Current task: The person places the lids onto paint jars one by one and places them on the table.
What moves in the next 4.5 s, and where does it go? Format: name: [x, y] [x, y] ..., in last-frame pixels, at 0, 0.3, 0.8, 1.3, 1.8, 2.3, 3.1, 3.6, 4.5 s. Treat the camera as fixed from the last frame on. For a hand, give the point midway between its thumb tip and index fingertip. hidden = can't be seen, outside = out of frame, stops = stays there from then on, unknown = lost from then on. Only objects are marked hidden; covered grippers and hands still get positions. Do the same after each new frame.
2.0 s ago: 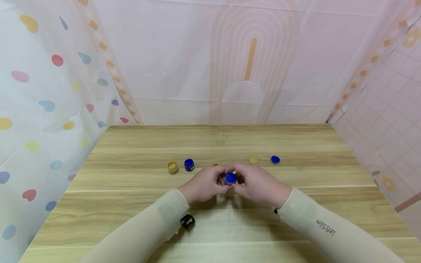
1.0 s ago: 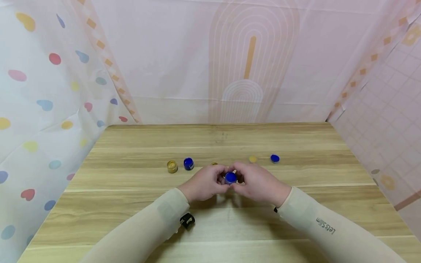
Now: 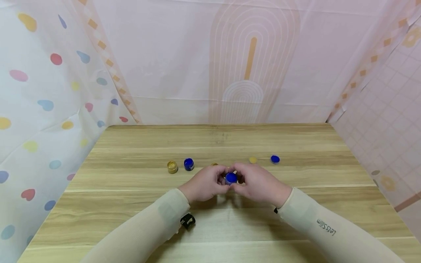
blue paint jar: [230, 182] [231, 182] [231, 182] [231, 182] [230, 181] [230, 182] [231, 182] [231, 181] [251, 173]
blue jar lid: [232, 178] [232, 178] [232, 178] [232, 178] [232, 177] [231, 178] [233, 178] [233, 177] [252, 168]
left hand: [222, 182] [223, 182] [222, 182] [223, 182] [223, 181] [223, 179] [223, 180] [224, 180] [208, 166]
right hand: [220, 180] [222, 182] [221, 180] [221, 181] [221, 180] [219, 178] [221, 178] [221, 178] [241, 171]

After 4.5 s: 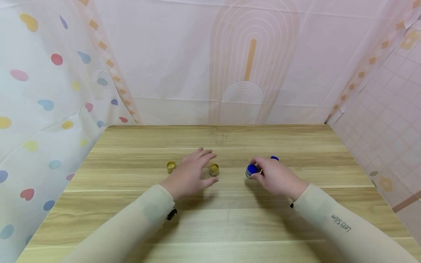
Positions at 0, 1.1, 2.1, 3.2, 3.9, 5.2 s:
blue paint jar: [251, 173] [285, 171] [291, 174] [291, 174] hidden [292, 173]
blue jar lid: [252, 169] [287, 166] [293, 169] [293, 169] hidden [294, 168]
left hand: [208, 166] [184, 161] [181, 161] [184, 162] [196, 164] [203, 165]
right hand: [241, 171] [275, 168] [282, 171] [282, 169] [263, 171] [260, 186]

